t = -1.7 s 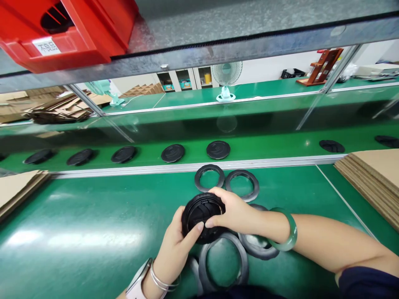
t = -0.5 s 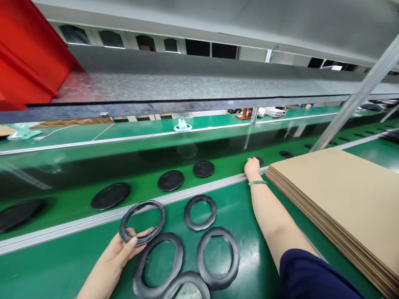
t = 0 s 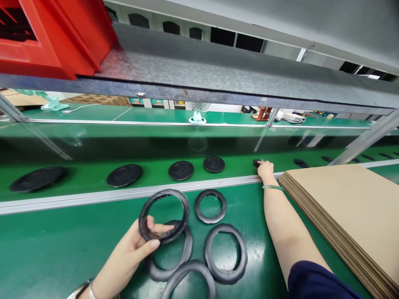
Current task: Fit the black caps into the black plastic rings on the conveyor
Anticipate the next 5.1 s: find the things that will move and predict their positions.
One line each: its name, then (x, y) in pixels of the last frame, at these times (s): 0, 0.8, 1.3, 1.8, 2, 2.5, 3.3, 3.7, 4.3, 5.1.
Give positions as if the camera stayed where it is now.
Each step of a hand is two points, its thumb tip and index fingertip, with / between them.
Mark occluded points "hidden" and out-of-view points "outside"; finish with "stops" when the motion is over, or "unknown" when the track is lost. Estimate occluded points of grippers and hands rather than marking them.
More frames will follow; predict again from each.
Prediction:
black plastic ring: (164, 216) (167, 217) (172, 221) (175, 221) (175, 222) (175, 221) (177, 223) (177, 223) (174, 220) (187, 227)
black round cap: (257, 164) (251, 163) (172, 217) (175, 219) (175, 219) (175, 220) (177, 221) (176, 221) (172, 220) (173, 237)
left hand: (159, 233)/(153, 224) (171, 238)/(158, 224) (176, 242)/(166, 226) (178, 244)/(168, 221) (179, 245)/(169, 224) (179, 245)/(168, 224) (180, 246)/(170, 226) (180, 247)/(170, 227) (176, 243)/(162, 223) (187, 273)/(172, 221)
right hand: (258, 165)/(259, 164) (247, 159)/(248, 159) (182, 216)/(177, 221) (185, 222)/(175, 225) (185, 222)/(176, 225) (182, 223)/(176, 226) (181, 225)/(180, 229) (182, 227)/(177, 227) (183, 206)/(180, 196) (184, 213)/(188, 211)

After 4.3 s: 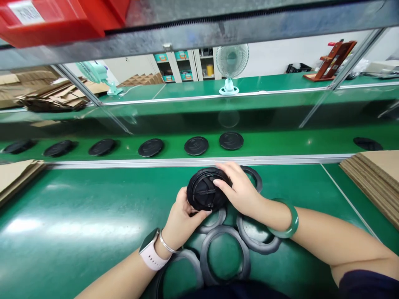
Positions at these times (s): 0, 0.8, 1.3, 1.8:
black plastic ring: (208, 189) (217, 199) (240, 164) (255, 138)
black round cap: (208, 191) (217, 198) (239, 162) (255, 137)
black plastic ring: (209, 217) hidden hidden (201, 220)
left hand: (211, 208)/(198, 190) (222, 236)/(207, 190) unknown
right hand: (217, 179)/(213, 169) (217, 184)/(220, 183) unknown

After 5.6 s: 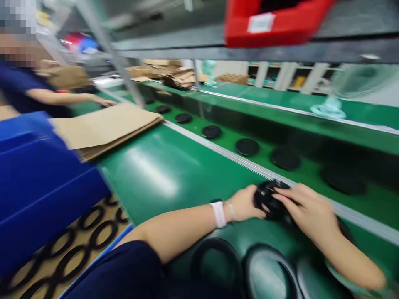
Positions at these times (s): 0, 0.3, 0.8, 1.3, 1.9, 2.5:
left hand: (268, 221)/(259, 199) (271, 216)/(264, 194) (272, 215)/(262, 193) (272, 216)/(263, 194) (272, 212)/(262, 191) (272, 207)/(265, 189)
right hand: (277, 193)/(273, 189) (276, 193)/(274, 192) (277, 198)/(273, 200) (269, 199)/(272, 199) (273, 196)/(272, 186) (276, 192)/(280, 192)

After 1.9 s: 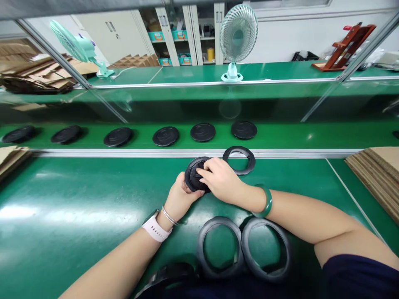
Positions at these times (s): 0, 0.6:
right hand: (202, 177)/(197, 169) (206, 170)/(209, 168)

